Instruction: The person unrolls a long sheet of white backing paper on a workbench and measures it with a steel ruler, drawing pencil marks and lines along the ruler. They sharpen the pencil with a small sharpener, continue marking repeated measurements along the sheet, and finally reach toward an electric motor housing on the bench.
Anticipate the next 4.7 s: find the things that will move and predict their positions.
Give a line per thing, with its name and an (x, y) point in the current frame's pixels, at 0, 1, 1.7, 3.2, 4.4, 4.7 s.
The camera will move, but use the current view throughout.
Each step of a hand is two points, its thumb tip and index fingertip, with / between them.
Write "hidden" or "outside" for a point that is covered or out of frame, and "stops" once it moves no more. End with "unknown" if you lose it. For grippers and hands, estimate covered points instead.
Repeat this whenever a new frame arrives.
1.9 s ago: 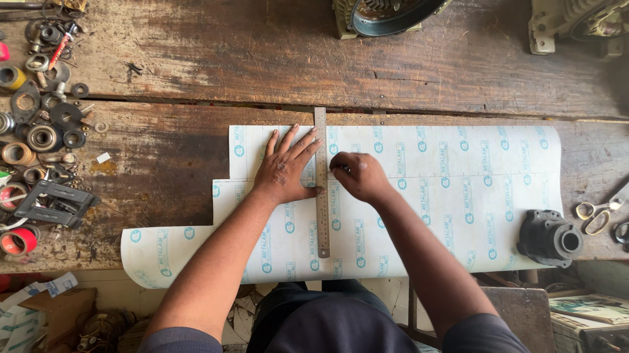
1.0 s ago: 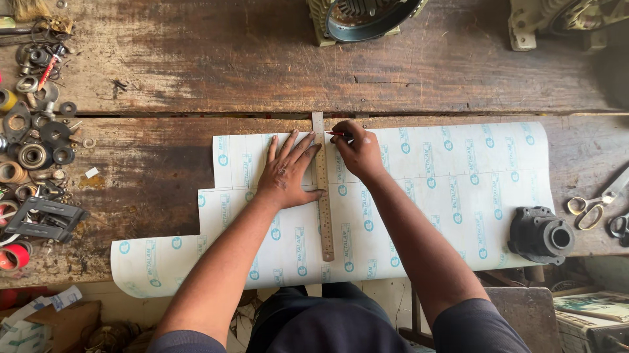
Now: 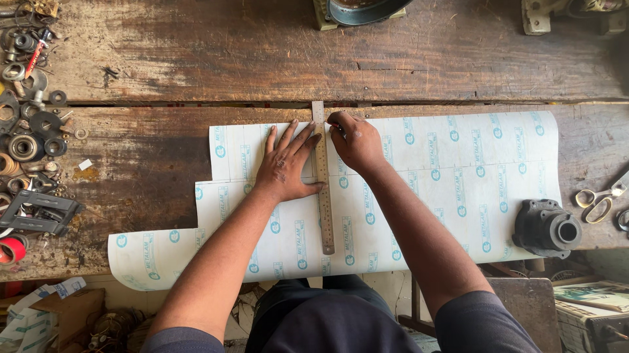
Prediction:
steel ruler: (322, 176) (323, 176) (338, 175) (338, 173) (352, 178) (352, 178)
short red pencil: (336, 126) (341, 162) (352, 124) (352, 138) (370, 123) (370, 124)
left hand: (323, 191)/(317, 134) (323, 189)/(318, 133) (338, 188)/(336, 134) (340, 190)/(335, 134) (353, 188)/(348, 135) (352, 189)/(346, 136)
right hand: (333, 128)/(332, 119) (345, 162)/(339, 158) (351, 125)/(352, 117) (349, 140)/(351, 136) (369, 125)/(367, 117) (366, 126)/(366, 118)

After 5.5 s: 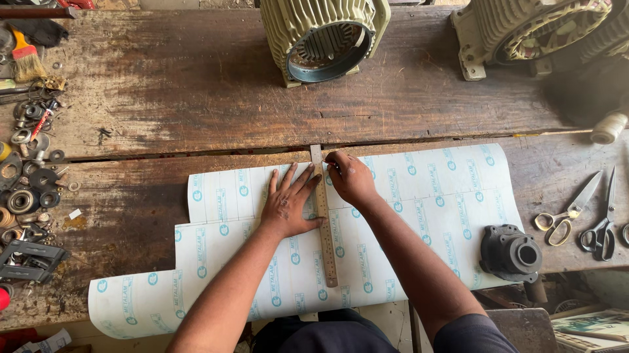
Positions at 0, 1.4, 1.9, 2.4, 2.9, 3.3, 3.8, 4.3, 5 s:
steel ruler: (323, 213) (336, 211) (337, 211) (337, 211) (338, 211) (339, 210) (351, 210) stops
short red pencil: (333, 165) (348, 161) (347, 161) (347, 163) (352, 193) (353, 204) (362, 160) stops
left hand: (324, 225)/(317, 176) (337, 222)/(331, 173) (338, 225)/(333, 175) (336, 225)/(333, 174) (339, 226)/(334, 174) (338, 225)/(334, 173) (354, 223)/(346, 171) stops
right hand: (330, 165)/(329, 160) (349, 161)/(349, 155) (345, 164)/(346, 157) (344, 165)/(344, 159) (349, 194)/(350, 190) (352, 200)/(349, 198) (362, 161)/(361, 153) (361, 162)/(359, 155) (359, 164)/(357, 158)

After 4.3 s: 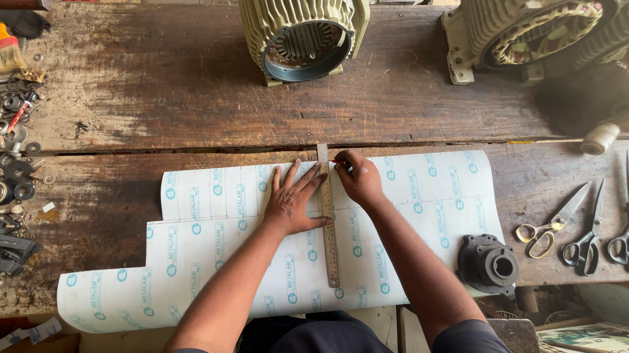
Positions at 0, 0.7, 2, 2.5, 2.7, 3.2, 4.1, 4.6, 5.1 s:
steel ruler: (327, 213) (328, 213) (343, 210) (343, 210) (342, 211) (343, 210) (345, 209) (356, 208) (355, 208)
short red pencil: (340, 163) (339, 163) (357, 165) (355, 162) (355, 162) (353, 163) (372, 173) (368, 160) (366, 160)
left hand: (331, 226)/(321, 174) (331, 227)/(323, 174) (344, 221)/(338, 171) (344, 222)/(338, 171) (344, 222)/(337, 171) (344, 222)/(336, 172) (347, 222)/(341, 171) (358, 221)/(347, 170) (357, 221)/(347, 171)
right hand: (340, 165)/(338, 157) (339, 166)/(337, 161) (357, 164)/(356, 158) (354, 165)/(354, 156) (354, 165)/(353, 158) (352, 165)/(351, 159) (374, 176)/(370, 171) (366, 162)/(367, 155) (365, 163)/(365, 156)

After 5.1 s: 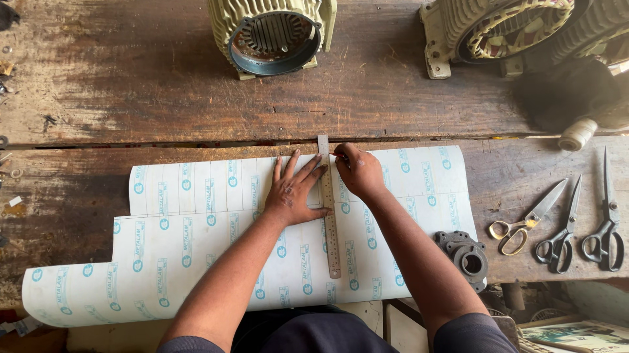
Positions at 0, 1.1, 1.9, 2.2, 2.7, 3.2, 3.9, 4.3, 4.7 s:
steel ruler: (328, 204) (330, 203) (343, 205) (340, 205) (343, 205) (343, 204) (343, 203) (359, 203) (356, 202)
short red pencil: (340, 156) (347, 196) (361, 156) (356, 154) (355, 155) (354, 158) (359, 199) (374, 166) (371, 153)
left hand: (330, 217)/(321, 166) (327, 217)/(325, 165) (345, 217)/(337, 165) (343, 216)/(337, 165) (344, 216)/(336, 167) (343, 215)/(336, 166) (342, 215)/(338, 165) (359, 214)/(352, 163) (358, 212)/(350, 164)
right hand: (339, 158)/(339, 152) (347, 195)/(345, 191) (359, 158)/(359, 152) (352, 155)/(352, 146) (352, 157)/(351, 151) (352, 158)/(350, 152) (362, 197)/(358, 193) (375, 166)/(375, 160) (369, 154)/(368, 148)

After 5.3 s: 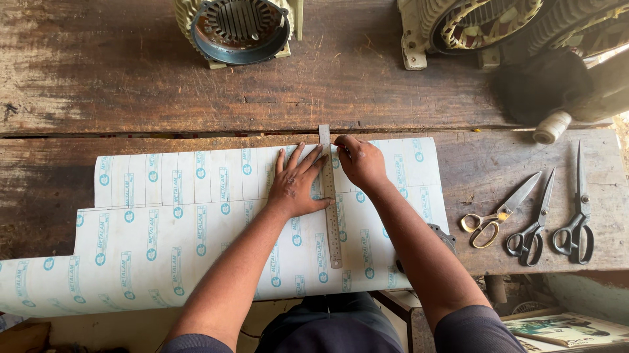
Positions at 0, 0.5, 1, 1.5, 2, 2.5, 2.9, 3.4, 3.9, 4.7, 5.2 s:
steel ruler: (330, 195) (330, 195) (331, 194) (344, 193) (343, 194) (344, 193) (345, 192) (351, 194) (356, 193) stops
short red pencil: (342, 147) (345, 174) (353, 178) (357, 143) (356, 147) (352, 150) (358, 184) (382, 155) (372, 144) (367, 145) (374, 176)
left hand: (330, 206)/(323, 158) (330, 208)/(325, 157) (331, 207)/(326, 155) (345, 203)/(336, 155) (345, 206)/(338, 155) (346, 205)/(339, 154) (346, 208)/(339, 154) (353, 205)/(347, 154) (358, 204)/(351, 154) stops
right hand: (340, 148)/(338, 143) (342, 174)/(342, 171) (352, 179)/(349, 174) (355, 146)/(355, 137) (355, 149)/(353, 142) (354, 150)/(352, 145) (359, 185)/(357, 182) (384, 158)/(382, 153) (373, 147)/(370, 140) (370, 147)/(365, 141) (375, 178)/(370, 175)

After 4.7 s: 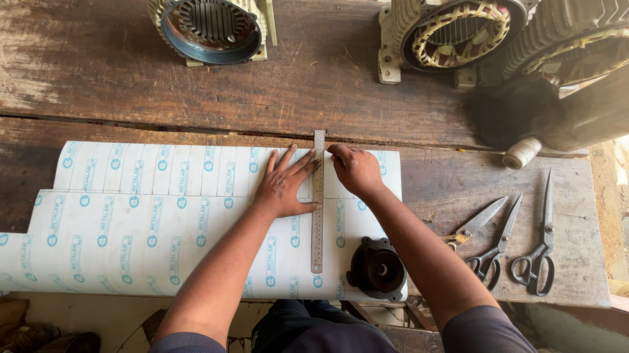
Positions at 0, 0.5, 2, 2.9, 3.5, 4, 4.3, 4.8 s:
steel ruler: (318, 200) (319, 199) (332, 200) (332, 201) (333, 199) (346, 198) stops
short red pencil: (333, 153) (335, 185) (350, 154) (346, 153) (347, 198) (371, 161) (364, 153) (381, 255)
left hand: (318, 212)/(316, 162) (316, 215)/(318, 161) (334, 212)/(331, 162) (334, 212)/(330, 162) (332, 214)/(331, 161) (347, 210)/(344, 162) stops
right hand: (335, 156)/(331, 149) (335, 187)/(331, 183) (350, 157)/(347, 150) (348, 158)/(345, 151) (350, 199)/(346, 195) (372, 164)/(371, 157) (366, 157)/(363, 150) (381, 272)/(376, 255)

